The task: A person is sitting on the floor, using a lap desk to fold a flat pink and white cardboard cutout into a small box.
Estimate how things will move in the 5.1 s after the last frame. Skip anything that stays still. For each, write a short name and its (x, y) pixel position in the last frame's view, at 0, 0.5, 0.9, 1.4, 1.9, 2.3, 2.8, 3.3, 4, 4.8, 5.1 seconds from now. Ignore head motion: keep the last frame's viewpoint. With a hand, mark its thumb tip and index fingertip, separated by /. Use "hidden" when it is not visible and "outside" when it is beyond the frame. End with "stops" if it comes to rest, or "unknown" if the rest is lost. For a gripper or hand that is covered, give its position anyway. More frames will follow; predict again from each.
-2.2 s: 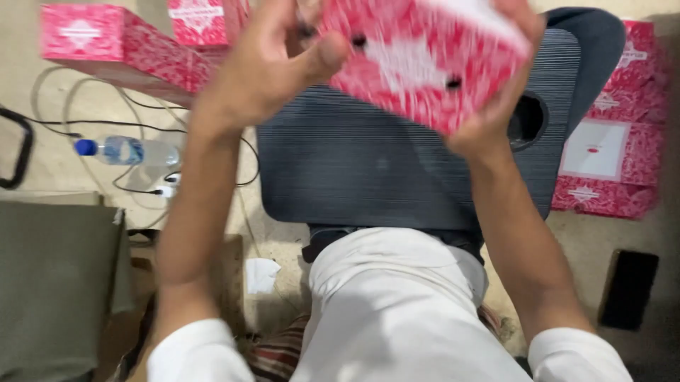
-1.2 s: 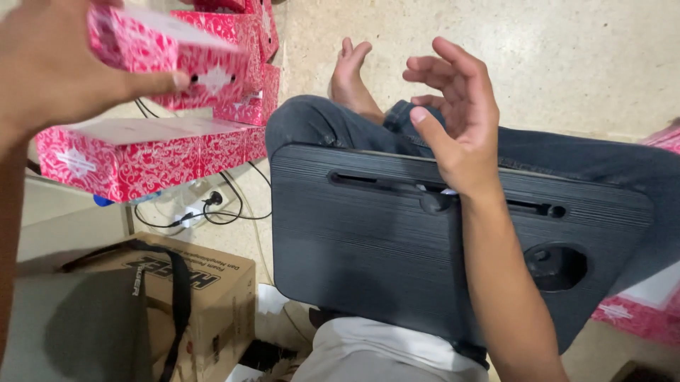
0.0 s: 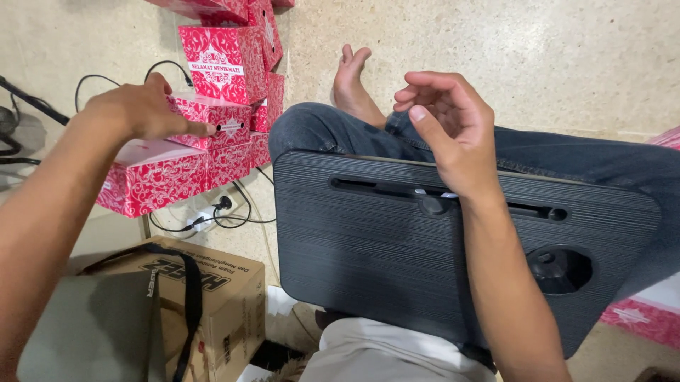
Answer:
pink patterned folded box: (210, 121) (212, 114) (213, 113) (213, 114) (218, 112) (212, 118) (210, 120) (229, 119) (215, 120) stops
pink patterned folded box: (154, 178) (154, 178) (154, 178) (154, 178) (154, 178) (154, 178) (154, 178) (154, 178) (154, 178) (166, 311) (201, 324)
left hand: (214, 133)/(162, 96) (217, 120)/(163, 87) (218, 115)/(163, 83) (221, 116)/(175, 88) (218, 114)/(174, 88) (212, 126)/(169, 96) (215, 137)/(170, 104) (236, 124)/(187, 94) (259, 228)/(200, 213) (225, 312)/(162, 325) (263, 361)/(179, 311)
right hand: (411, 106)/(408, 80) (410, 106)/(406, 82) (409, 106)/(404, 82) (416, 106)/(411, 77) (417, 105)/(413, 76) (416, 106)/(411, 78) (412, 111)/(407, 83) (411, 114)/(406, 87) (409, 112)/(404, 82) (331, 223)/(325, 179) (307, 338)/(259, 227)

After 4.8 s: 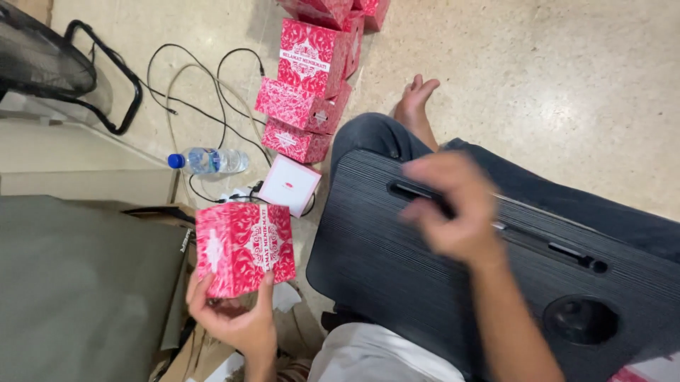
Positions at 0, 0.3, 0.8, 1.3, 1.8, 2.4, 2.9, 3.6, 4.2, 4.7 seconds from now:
pink patterned folded box: (244, 249) (321, 257) (318, 242) (254, 158) (319, 221) (259, 171) (270, 140) stops
left hand: (270, 274)/(212, 270) (310, 322)/(245, 257) (311, 297)/(264, 229) (277, 178)/(206, 166) (246, 229)/(228, 193) (278, 183)/(207, 164) (297, 155)/(243, 134) (302, 157)/(230, 139) (301, 157)/(230, 133) (299, 155)/(228, 132)
right hand: (406, 210)/(414, 170) (355, 311)/(338, 199) (353, 291)/(331, 210) (345, 262)/(339, 194) (339, 252)/(353, 193) (370, 224)/(385, 169) (376, 212)/(368, 185) stops

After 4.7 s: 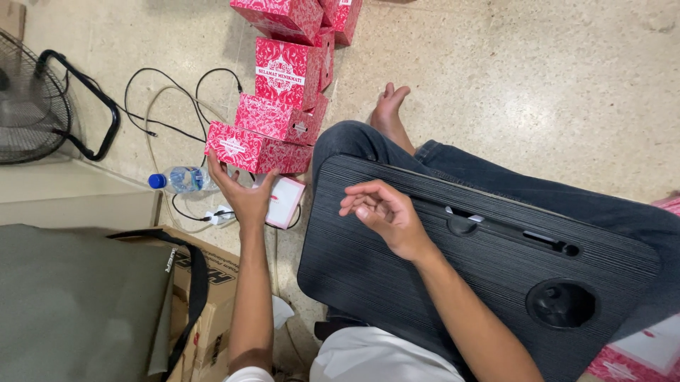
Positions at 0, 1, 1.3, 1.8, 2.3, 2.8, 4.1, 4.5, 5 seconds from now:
pink patterned folded box: (246, 149) (261, 149) stops
pink patterned folded box: (284, 201) (286, 220) (262, 236) (324, 205) (354, 156) (297, 22) (279, 62) stops
left hand: (281, 168)/(208, 149) (297, 252)/(263, 195) (270, 272)/(208, 198) (267, 218)/(269, 181) (376, 221)/(268, 153) (298, 71)/(201, 3) (286, 66)/(224, 18) (293, 68)/(232, 23) (295, 67)/(241, 24)
right hand: (358, 211)/(347, 192) (381, 197)/(350, 189) (379, 199)/(351, 192) (361, 251)/(365, 167) (351, 218)/(376, 157) (366, 206)/(382, 151) (375, 198)/(382, 151) (374, 198)/(377, 155) (373, 199)/(375, 158)

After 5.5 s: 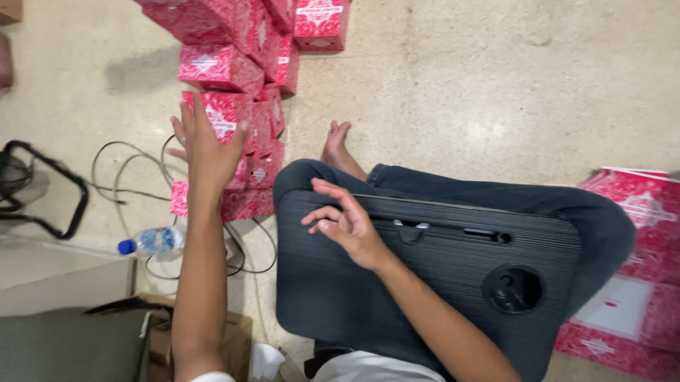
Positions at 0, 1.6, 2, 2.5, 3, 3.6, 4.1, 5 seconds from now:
pink patterned folded box: (220, 121) hidden hidden hidden hidden hidden (216, 141) (216, 141)
flat pink and white cardboard cutout: (616, 303) (616, 303) (616, 303) (611, 294) (616, 298) (662, 274) (655, 170) (456, 250)
right hand: (319, 225)/(316, 189) (543, 381)/(605, 348) (555, 359)/(596, 346) (533, 352)/(575, 340) (556, 357)/(568, 349) outside/(676, 364) (640, 278)/(631, 269) (600, 274)/(602, 271)

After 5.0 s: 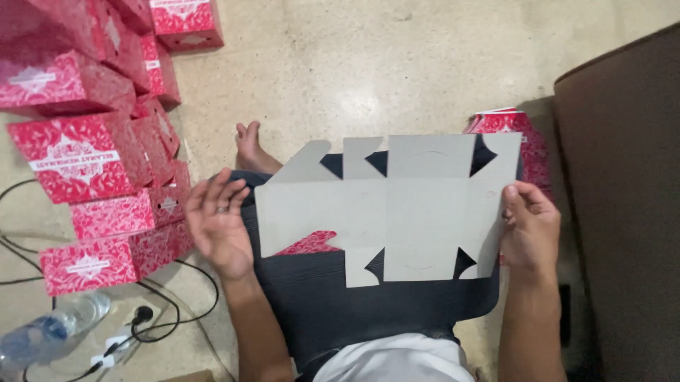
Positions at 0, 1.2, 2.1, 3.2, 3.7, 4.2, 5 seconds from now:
flat pink and white cardboard cutout: (393, 212) (369, 205) (323, 223) (314, 227) (315, 230) (319, 234) (313, 243)
left hand: (202, 227)/(205, 185) (323, 248)/(299, 175) (368, 259)/(314, 205) (374, 277)/(332, 215) (375, 279)/(335, 218) (377, 284)/(341, 221) (394, 296)/(370, 255)
right hand: (507, 189)/(507, 186) (436, 223)/(437, 199) (377, 262)/(377, 245) (392, 245)/(405, 221) (401, 219)/(428, 186) (384, 280)/(399, 240) (392, 231)/(411, 205)

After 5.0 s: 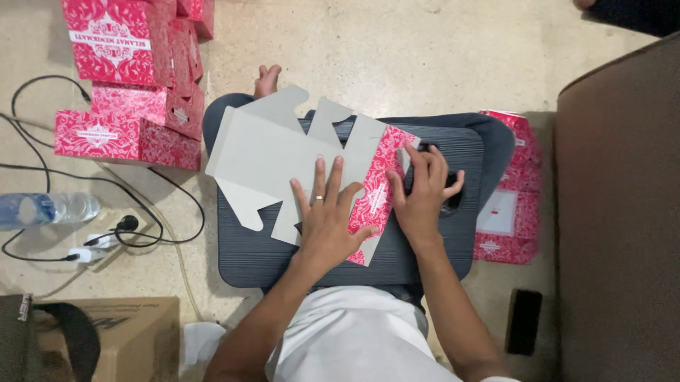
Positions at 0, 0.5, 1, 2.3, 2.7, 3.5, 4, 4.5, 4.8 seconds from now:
flat pink and white cardboard cutout: (313, 175) (330, 171) (329, 185) (346, 228) (338, 232) (346, 220) (334, 211) stops
left hand: (376, 229)/(362, 185) (391, 221)/(373, 166) (379, 239)/(368, 220) (314, 239)/(313, 222) (320, 240)/(283, 196) (346, 244)/(325, 194) (333, 233)/(311, 189) stops
right hand: (385, 171)/(406, 147) (399, 223)/(410, 204) (388, 241)/(397, 224) (389, 247)/(392, 238) (387, 248)/(390, 240) (364, 260)/(381, 237) (365, 252)/(382, 231) (379, 215)/(399, 196) (389, 196)/(406, 176)

